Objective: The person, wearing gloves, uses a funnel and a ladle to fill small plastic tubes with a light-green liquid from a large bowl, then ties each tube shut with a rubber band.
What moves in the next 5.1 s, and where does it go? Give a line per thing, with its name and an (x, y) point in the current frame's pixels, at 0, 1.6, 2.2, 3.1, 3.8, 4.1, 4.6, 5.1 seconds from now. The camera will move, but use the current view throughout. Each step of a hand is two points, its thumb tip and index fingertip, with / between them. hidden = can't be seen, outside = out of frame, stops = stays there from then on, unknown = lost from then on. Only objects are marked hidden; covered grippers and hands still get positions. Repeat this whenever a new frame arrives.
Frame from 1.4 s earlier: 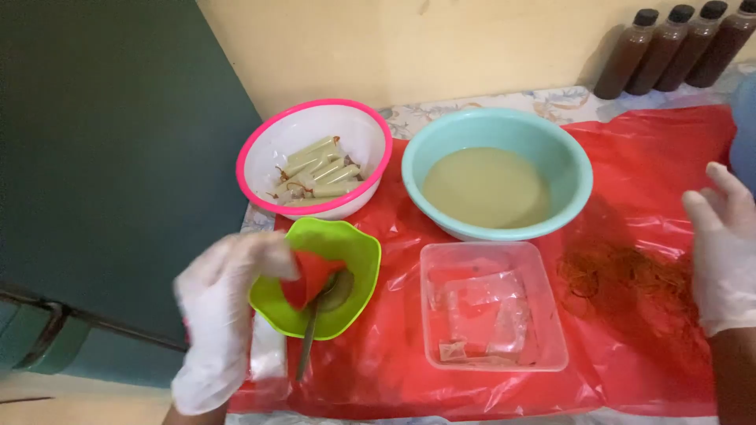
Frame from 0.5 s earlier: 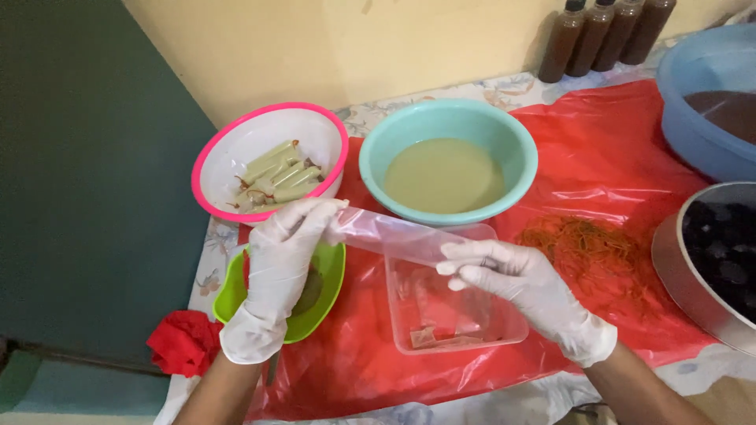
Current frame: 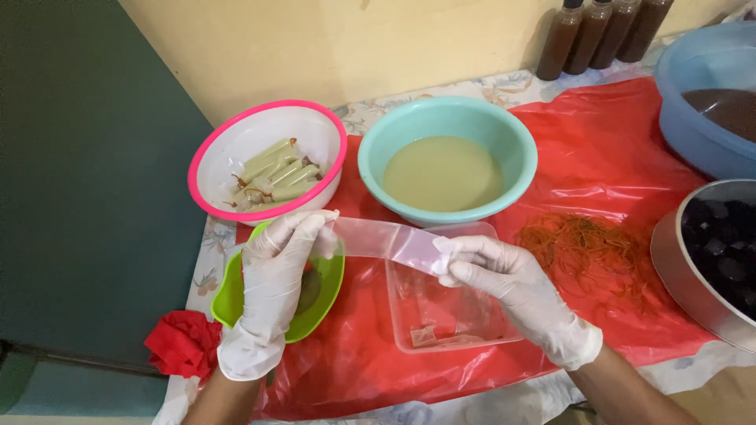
red plastic funnel: (269, 279) (269, 279) (269, 279) (334, 170) (464, 202) (460, 202) (460, 203) (487, 208)
clear plastic tube bag: (390, 242) (486, 311) (453, 228) (427, 286) (419, 286) stops
left hand: (319, 219)/(338, 214) (482, 266)/(488, 266) (439, 236)/(442, 234) (425, 251)/(422, 248) (430, 250)/(428, 247) (429, 250)/(429, 247) (430, 251)/(428, 248) (428, 254)/(418, 253)
right hand: (454, 267)/(436, 247) (571, 256)/(538, 234) (366, 279)/(344, 254) (382, 224)/(377, 211) (519, 250)/(522, 241) (512, 249)/(513, 245) (514, 246)/(516, 244) (538, 258)/(546, 250)

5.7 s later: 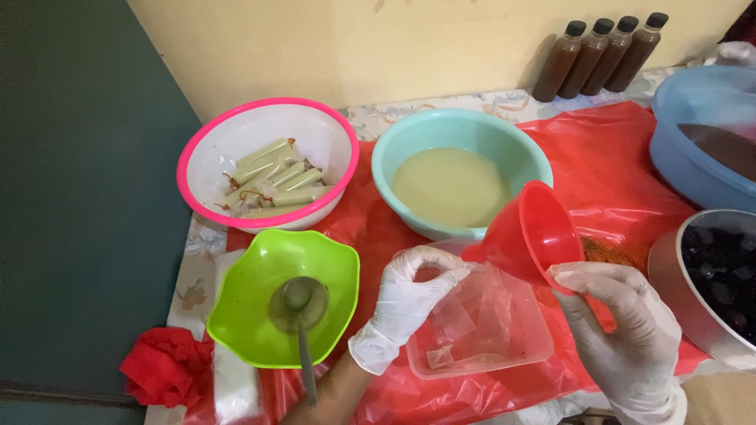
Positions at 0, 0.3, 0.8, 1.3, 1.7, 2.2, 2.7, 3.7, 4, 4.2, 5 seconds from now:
red plastic funnel: (527, 236) (527, 244) (516, 233) (478, 221) (450, 222) (447, 214) (446, 208) (415, 196) (411, 196) (411, 197) (461, 218)
metal spoon: (301, 333) (301, 333) (301, 333) (301, 333) (301, 333) (301, 335) (304, 279) (502, 176) (465, 162) (465, 179) (489, 175)
clear plastic tube bag: (452, 307) (452, 307) (450, 308) (447, 290) (447, 291) (443, 290) (444, 288) (434, 292) (435, 291) (435, 290) (439, 301)
left hand: (468, 271)/(458, 270) (465, 270)/(457, 270) (465, 270)/(459, 261) (456, 265)/(460, 253) (462, 267)/(461, 253) (454, 257)/(453, 249) (454, 252)/(448, 241) (430, 241)/(430, 227) (428, 241)/(429, 227) (428, 240)/(429, 228) (451, 257)/(445, 239)
right hand: (564, 283)/(567, 281) (561, 290)/(567, 290) (553, 278)/(553, 272) (521, 256)/(504, 243) (493, 246)/(475, 230) (282, 349)/(285, 307) (327, 293)/(329, 272) (515, 177)/(504, 177) (483, 171)/(470, 179) (471, 186)/(460, 194) (490, 177)/(482, 177)

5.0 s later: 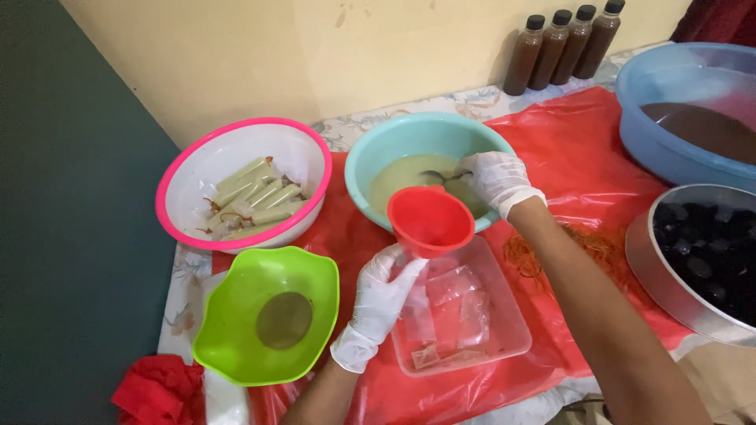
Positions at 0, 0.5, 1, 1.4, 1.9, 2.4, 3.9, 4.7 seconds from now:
red plastic funnel: (430, 221) (387, 216) stops
left hand: (425, 260)/(418, 243) (402, 253)/(399, 235) stops

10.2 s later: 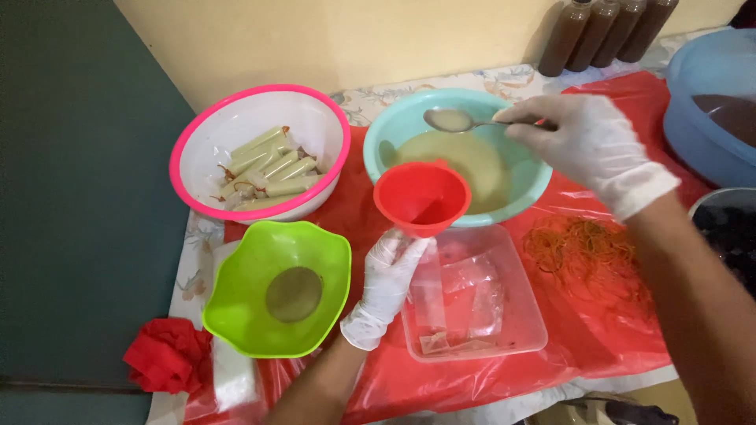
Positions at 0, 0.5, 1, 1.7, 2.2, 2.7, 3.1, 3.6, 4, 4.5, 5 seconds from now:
metal spoon: (491, 123) (486, 163) (471, 158) (478, 172) (478, 173) (474, 138) (491, 118) (490, 142) (466, 160) (473, 172) (473, 173)
left hand: (428, 238)/(426, 234) (428, 239)/(427, 232) (426, 238)/(421, 224) (422, 237)/(416, 220) (421, 237)/(415, 220) (426, 237)/(419, 220) (428, 238)/(426, 230) (426, 237)/(426, 236) (423, 239)/(418, 223) stops
right hand: (511, 132)/(500, 122) (515, 173)/(496, 149) (477, 163)/(474, 155) (475, 180)/(470, 177) (473, 181)/(470, 177) (492, 147)/(485, 138) (519, 124)/(505, 117) (516, 149)/(504, 130) (469, 168)/(464, 161) (467, 179)/(464, 178) (468, 180)/(463, 177)

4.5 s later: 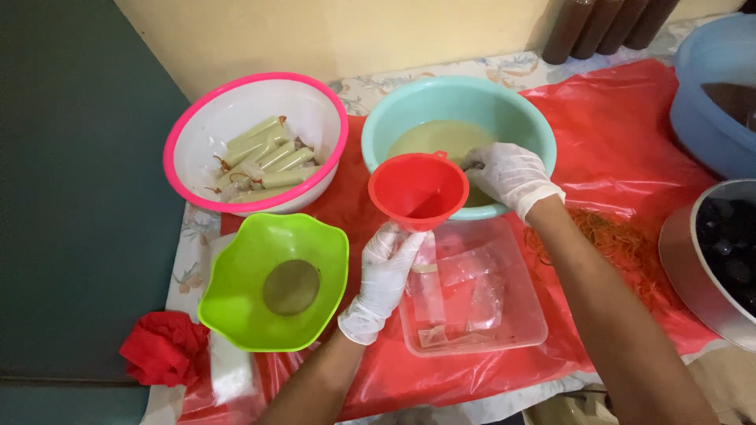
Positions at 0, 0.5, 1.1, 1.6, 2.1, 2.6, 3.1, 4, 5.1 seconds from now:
metal spoon: (474, 165) (474, 166) (473, 168) (472, 162) (478, 129) (489, 128) (497, 120) (482, 163) (481, 163)
left hand: (423, 234)/(418, 217) (422, 234)/(417, 215) (423, 233)/(417, 213) (425, 234)/(417, 213) (425, 236)/(420, 217) (424, 233)/(427, 226) (425, 233)/(425, 231) (423, 233)/(419, 217) (420, 232)/(414, 214)
right hand: (468, 173)/(464, 171) (468, 174)/(464, 171) (467, 176)/(461, 173) (468, 170)/(467, 168) (495, 136)/(488, 125) (518, 135)/(505, 124) (518, 139)/(506, 117) (481, 168)/(477, 165) (480, 170)/(477, 167)

